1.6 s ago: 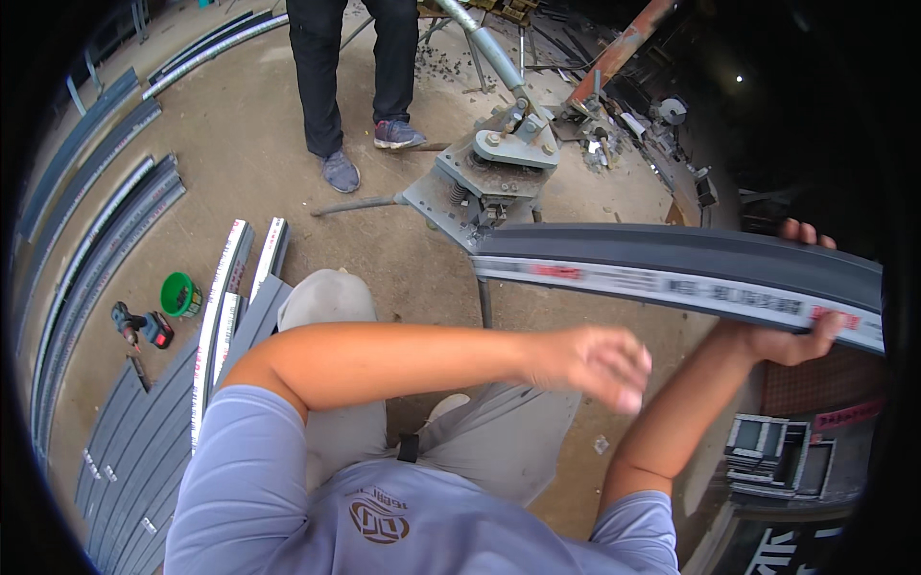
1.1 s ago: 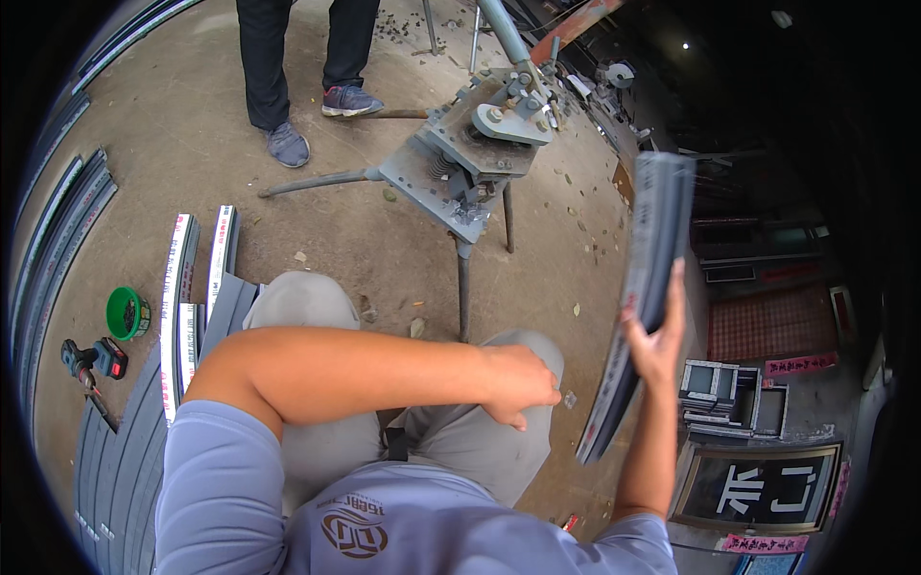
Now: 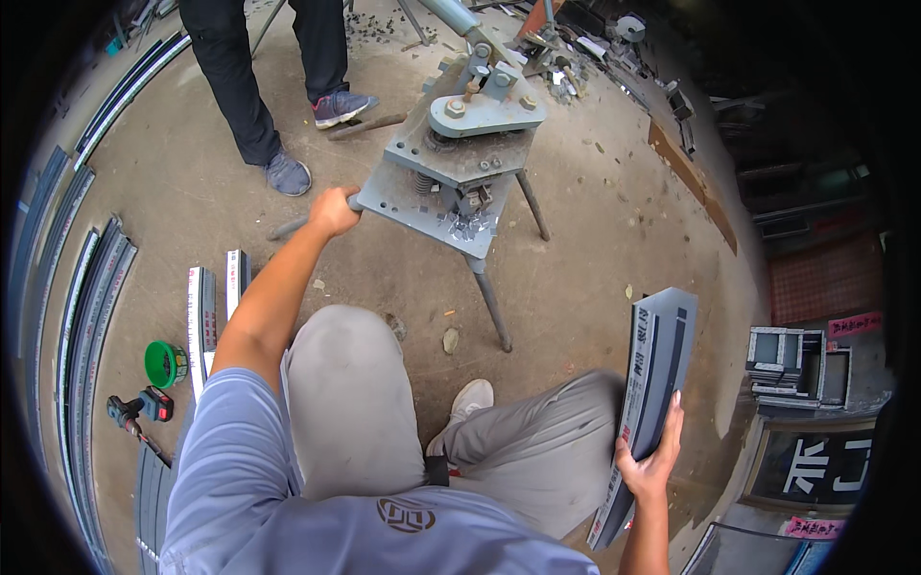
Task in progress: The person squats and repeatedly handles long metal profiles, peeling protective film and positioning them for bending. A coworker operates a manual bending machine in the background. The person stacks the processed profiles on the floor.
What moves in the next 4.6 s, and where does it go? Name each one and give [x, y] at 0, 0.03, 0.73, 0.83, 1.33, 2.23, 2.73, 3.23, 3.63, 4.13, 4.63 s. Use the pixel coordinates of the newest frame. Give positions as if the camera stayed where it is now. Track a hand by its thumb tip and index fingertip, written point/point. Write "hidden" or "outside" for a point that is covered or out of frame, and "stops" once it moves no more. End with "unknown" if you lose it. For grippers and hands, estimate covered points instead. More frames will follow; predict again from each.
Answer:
grey metal profile with white printed film: [651, 410] [651, 408] [624, 393] [599, 390] [559, 359] [559, 357] [575, 354] [582, 354] [593, 355] [591, 354] [582, 352]
left hand: [358, 209]/[361, 198] [357, 211]/[361, 200] [387, 274]/[382, 226] [459, 313]/[466, 256] [505, 442]/[532, 383] [479, 459]/[519, 402] [430, 506]/[498, 476] [421, 487]/[498, 454] [425, 489]/[497, 444] [441, 518]/[508, 482] [495, 487]/[538, 440]
right hand: [625, 443]/[677, 392] [627, 442]/[679, 392] [605, 400]/[658, 345] [585, 392]/[635, 335] [541, 363]/[581, 304] [546, 368]/[575, 296] [565, 370]/[587, 290] [573, 375]/[593, 291] [579, 379]/[600, 294] [575, 370]/[602, 291] [565, 361]/[594, 282]

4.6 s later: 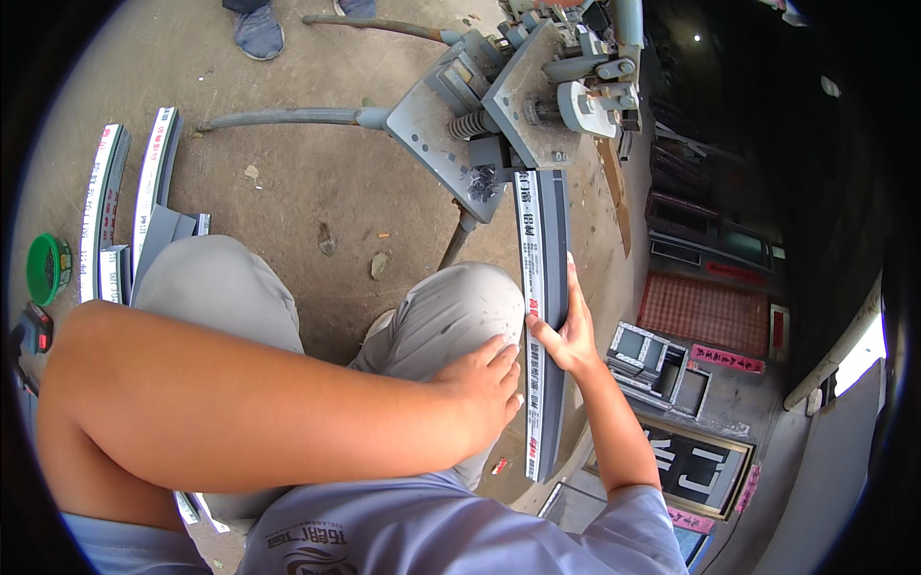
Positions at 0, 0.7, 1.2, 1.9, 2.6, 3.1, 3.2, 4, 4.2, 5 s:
grey metal profile with white printed film: [547, 316] [545, 317] [541, 314] [603, 324] [590, 368] [548, 326] [545, 327] [511, 311] stops
left hand: [473, 437]/[513, 392] [473, 401]/[507, 358] [469, 392]/[503, 356] [471, 365]/[504, 325] [617, 346]/[614, 298] [593, 272]/[560, 242] [588, 273]/[556, 245] [481, 413]/[483, 362] [475, 415]/[481, 366] [459, 423]/[470, 378]
right hand: [532, 321]/[569, 258] [532, 318]/[569, 252] [528, 314]/[566, 249] [585, 318]/[599, 236] [629, 371]/[548, 363] [525, 359]/[585, 283] [504, 360]/[590, 292] [492, 318]/[546, 266] stops

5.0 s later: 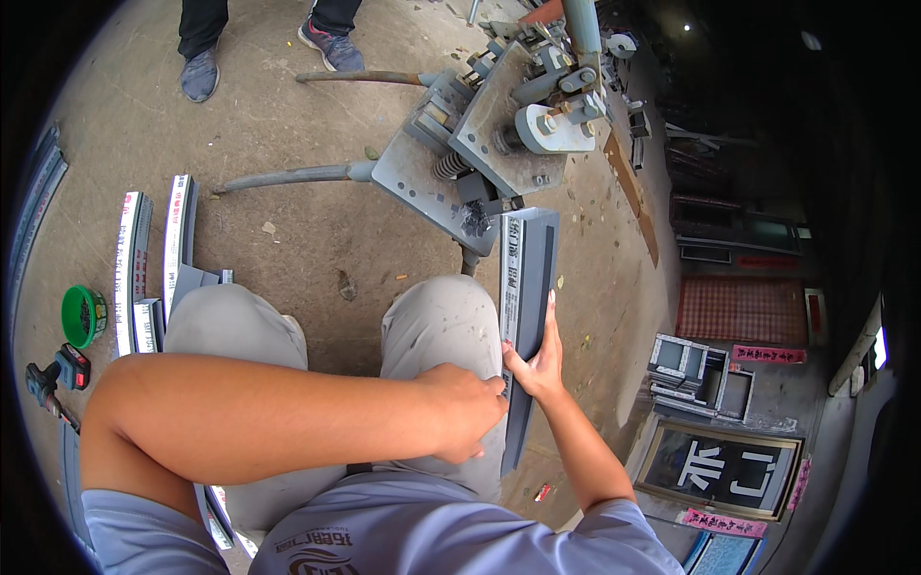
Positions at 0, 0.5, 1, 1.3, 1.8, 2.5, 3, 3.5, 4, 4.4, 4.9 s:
grey metal profile with white printed film: [525, 338] [525, 337] [524, 338] [523, 338] [521, 340] [521, 339] [548, 349] [548, 353] [547, 346] [542, 343] [549, 346]
left hand: [471, 452]/[481, 408] [465, 454]/[477, 410] [463, 456]/[478, 412] [462, 457]/[478, 411] [461, 456]/[478, 408] [458, 457]/[478, 410] [443, 468]/[473, 421] [423, 478]/[453, 456] [423, 484]/[450, 459] [423, 480]/[450, 457] [431, 472]/[459, 448]

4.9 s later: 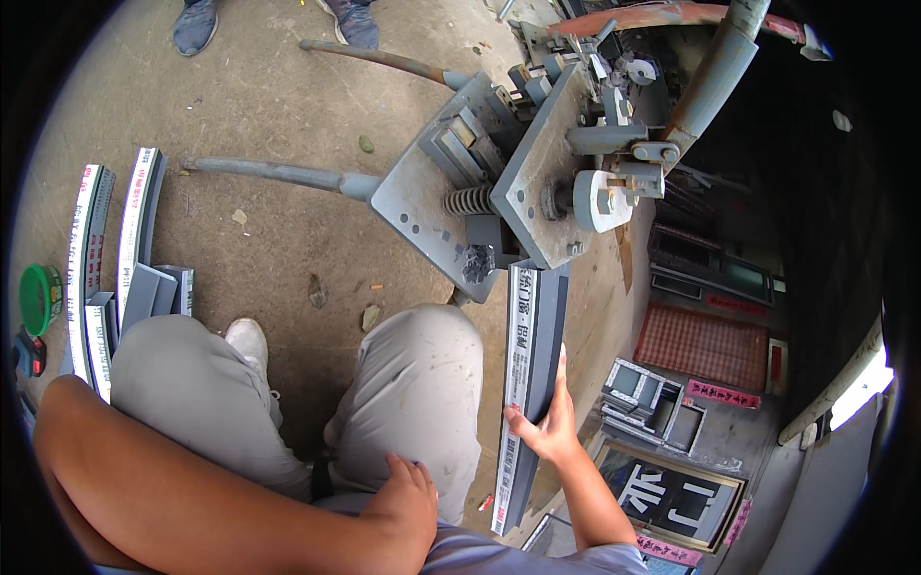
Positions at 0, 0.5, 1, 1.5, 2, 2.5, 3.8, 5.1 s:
grey metal profile with white printed film: [528, 398] [532, 398] [535, 400] [532, 396] [525, 396] [528, 397] [561, 415] [629, 478]
left hand: [401, 520]/[428, 494] [401, 519]/[426, 493] [403, 519]/[427, 493] [405, 517]/[423, 494] [459, 446]/[459, 434] [472, 402]/[472, 380] [494, 405]/[496, 378] [597, 457]/[594, 395]
right hand: [509, 415]/[559, 346] [512, 417]/[565, 348] [513, 418]/[567, 346] [514, 411]/[563, 340] [509, 397]/[563, 326] [507, 391]/[556, 317] [543, 393]/[579, 299] [639, 514]/[609, 429]

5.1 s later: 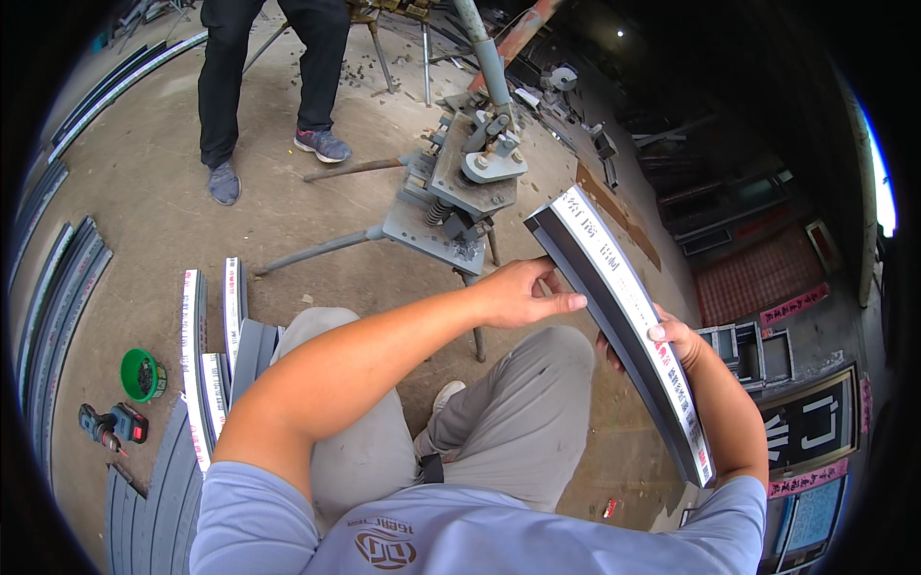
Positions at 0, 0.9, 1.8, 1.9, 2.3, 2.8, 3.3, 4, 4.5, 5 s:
grey metal profile with white printed film: [633, 323] [754, 291] [566, 283] [566, 286] [569, 321] [528, 325] [520, 323] [534, 330] stops
left hand: [581, 307]/[569, 283] [593, 338]/[594, 317] [591, 293]/[582, 295] [592, 294]/[583, 298] [587, 358]/[565, 347] [511, 455]/[528, 435] [501, 449]/[518, 430] [485, 436]/[505, 411] [599, 362]/[619, 303] [556, 337]/[580, 298]
right hand: [654, 338]/[598, 301] [829, 374]/[843, 295] [593, 291]/[593, 250] [589, 292]/[590, 246] [575, 288]/[571, 260] [533, 288]/[531, 275] [523, 287]/[520, 277] [531, 282]/[528, 278] [530, 296]/[529, 279] [518, 291]/[518, 278]

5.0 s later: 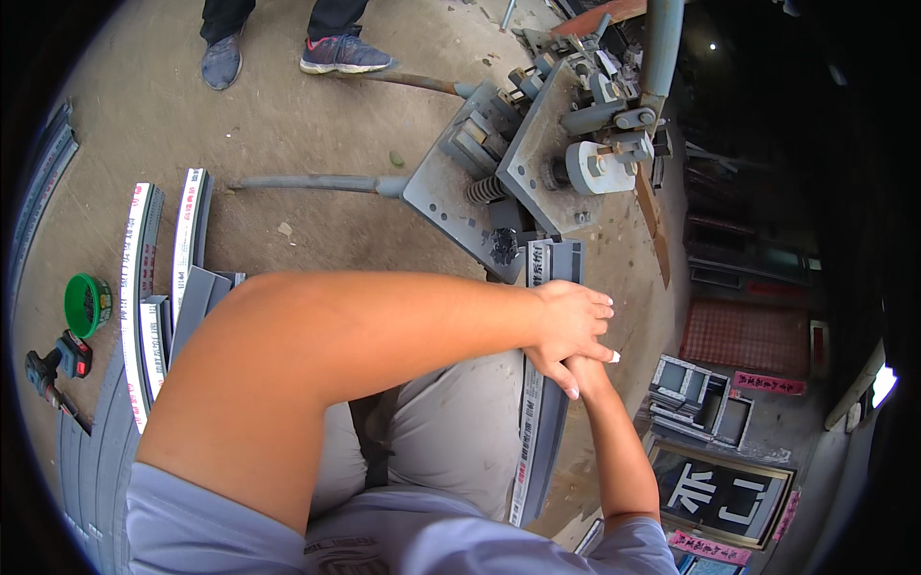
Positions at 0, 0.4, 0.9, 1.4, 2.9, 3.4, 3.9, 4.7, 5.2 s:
grey metal profile with white printed film: [547, 377] [561, 375] [570, 374] [562, 369] [629, 359] [644, 410] [611, 412] [577, 381] [537, 364]
left hand: [571, 394]/[612, 354] [574, 394]/[612, 341] [578, 398]/[616, 340] [565, 381]/[613, 331] [524, 383]/[540, 318] [589, 414]/[595, 317] [627, 433]/[629, 370] [562, 404]/[545, 338] [513, 379]/[560, 318]
right hand: [548, 315]/[551, 291] [562, 317]/[563, 297] [572, 330]/[572, 312] [564, 316]/[566, 299] [608, 271]/[608, 262] [666, 348]/[604, 363] [611, 364]/[556, 383] [589, 340]/[604, 299] [544, 323]/[552, 289]

